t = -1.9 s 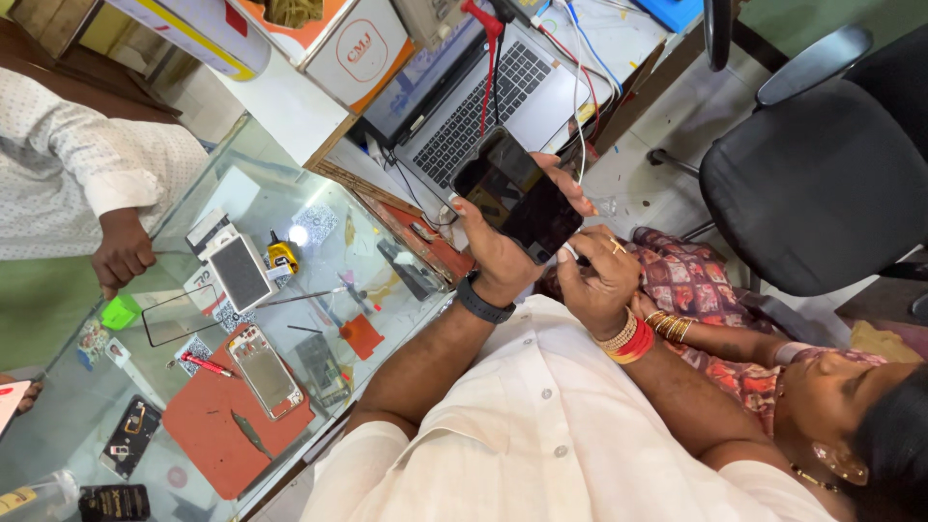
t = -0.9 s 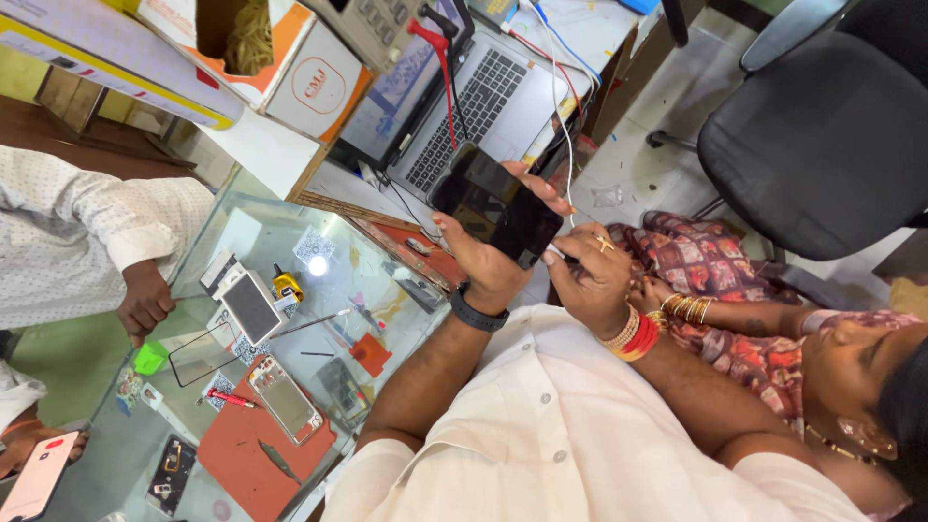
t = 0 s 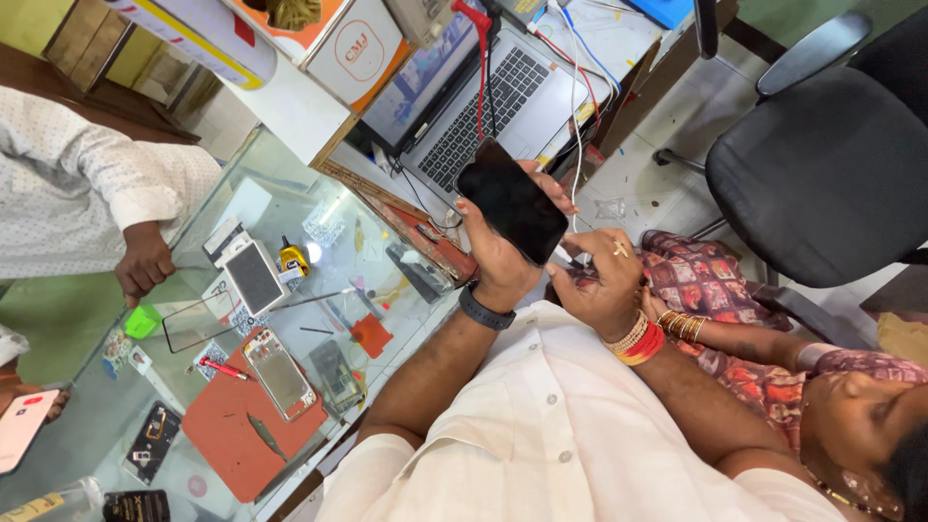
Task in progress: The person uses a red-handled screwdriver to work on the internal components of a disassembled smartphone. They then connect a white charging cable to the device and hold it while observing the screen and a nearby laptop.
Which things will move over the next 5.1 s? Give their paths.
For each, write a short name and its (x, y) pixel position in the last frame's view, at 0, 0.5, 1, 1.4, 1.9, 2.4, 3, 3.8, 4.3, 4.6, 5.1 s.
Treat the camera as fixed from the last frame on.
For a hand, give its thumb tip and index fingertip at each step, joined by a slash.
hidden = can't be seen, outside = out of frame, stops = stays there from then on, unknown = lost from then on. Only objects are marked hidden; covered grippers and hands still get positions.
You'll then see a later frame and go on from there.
black smartphone with exposed battery: (512, 202) (548, 206) (525, 233) (511, 240) (519, 236) (517, 242) (527, 239) (536, 233) stops
white charging cable: (580, 139) (582, 151) (564, 160) (556, 160) (559, 151) (564, 173) (561, 168) (562, 171) (561, 165) (561, 161) (592, 168)
left hand: (456, 203)/(530, 169) (502, 206)/(519, 194) (499, 224)/(500, 214) (486, 229)/(485, 217) (500, 223)/(487, 215) (500, 228)/(488, 212) (508, 223)/(501, 207) (518, 218)/(509, 202) (520, 216)/(511, 200) (523, 211)/(516, 194) (492, 220)/(541, 178)
right hand: (551, 262)/(568, 238) (590, 240)/(580, 231) (571, 262)/(561, 255) (554, 270)/(545, 263) (563, 269)/(558, 260) (561, 275)/(554, 266) (565, 275)/(562, 270) (574, 265)/(570, 266) (575, 263)/(571, 265) (579, 261)/(575, 262) (559, 276)/(568, 263)

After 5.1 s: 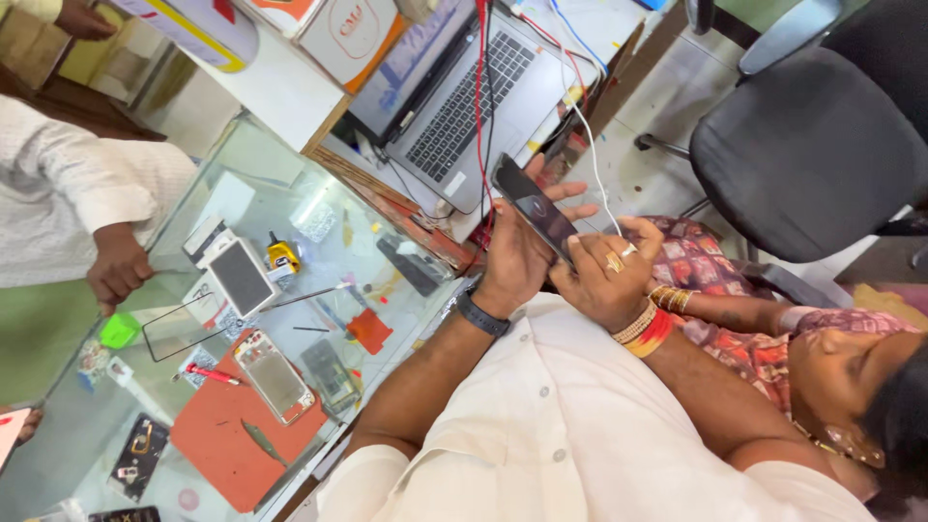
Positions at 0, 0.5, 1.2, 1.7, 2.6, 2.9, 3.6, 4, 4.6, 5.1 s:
black smartphone with exposed battery: (536, 210) (534, 213) (536, 211) (540, 205) (542, 205) (554, 203) (579, 211) (593, 212) (564, 200) (528, 205)
white charging cable: (592, 142) (583, 143) (588, 139) (602, 139) (615, 126) (635, 115) (628, 137) (636, 136) (619, 127) (592, 157)
left hand: (492, 201)/(538, 157) (494, 207)/(548, 169) (516, 214)/(545, 168) (562, 236)/(539, 161) (567, 232)/(550, 162) (585, 231)/(563, 165) (608, 233)/(581, 186) (621, 234)/(597, 183) (589, 234)/(579, 154) (529, 220)/(549, 155)
right hand: (562, 254)/(572, 240) (564, 254)/(570, 246) (567, 251)/(575, 245) (569, 245)/(579, 241) (565, 245)/(582, 239) (570, 242)/(590, 236) (589, 241)/(602, 242) (599, 241)/(616, 241) (577, 237)/(598, 236) (538, 252)/(558, 244)

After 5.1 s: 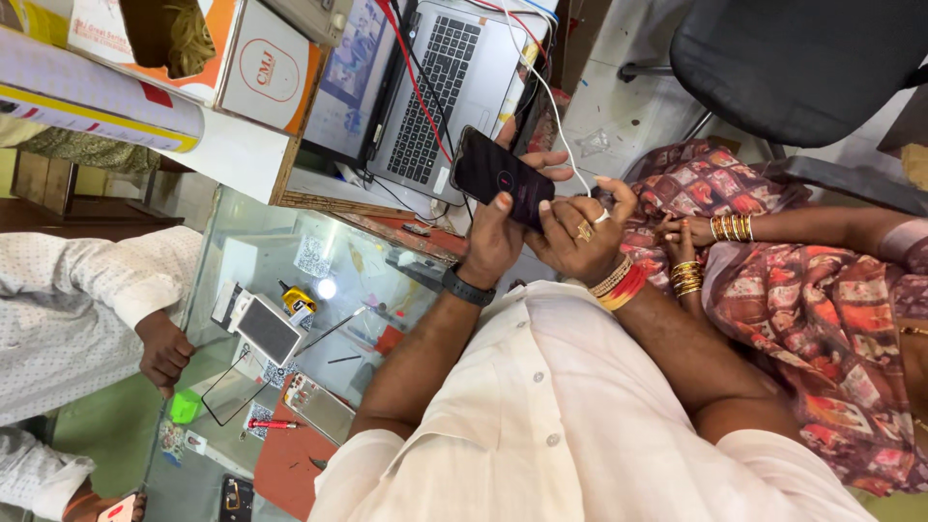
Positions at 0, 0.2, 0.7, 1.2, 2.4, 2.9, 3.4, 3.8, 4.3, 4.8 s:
black smartphone with exposed battery: (503, 178) (494, 179) (463, 194) (476, 194) (496, 181) (534, 155) (532, 185) stops
white charging cable: (554, 109) (548, 110) (525, 113) (530, 93) (535, 92) (535, 81) (527, 88) (524, 93) (529, 96) (537, 97)
left hand: (503, 194)/(509, 122) (465, 195)/(511, 125) (428, 215)/(485, 146) (437, 210)/(490, 153) (452, 187)/(510, 149) (500, 161)/(520, 152) (456, 173)/(548, 134) (457, 175)/(542, 140) (460, 171)/(543, 142) (463, 171)/(544, 145)
right hand: (530, 221)/(546, 207) (520, 231)/(535, 213) (533, 223)/(538, 216) (531, 230)/(536, 215) (552, 205)/(556, 202) (572, 176)/(569, 172) (582, 192)/(572, 189) (583, 189)/(570, 188) (577, 191)/(564, 184) (570, 187)/(570, 191)

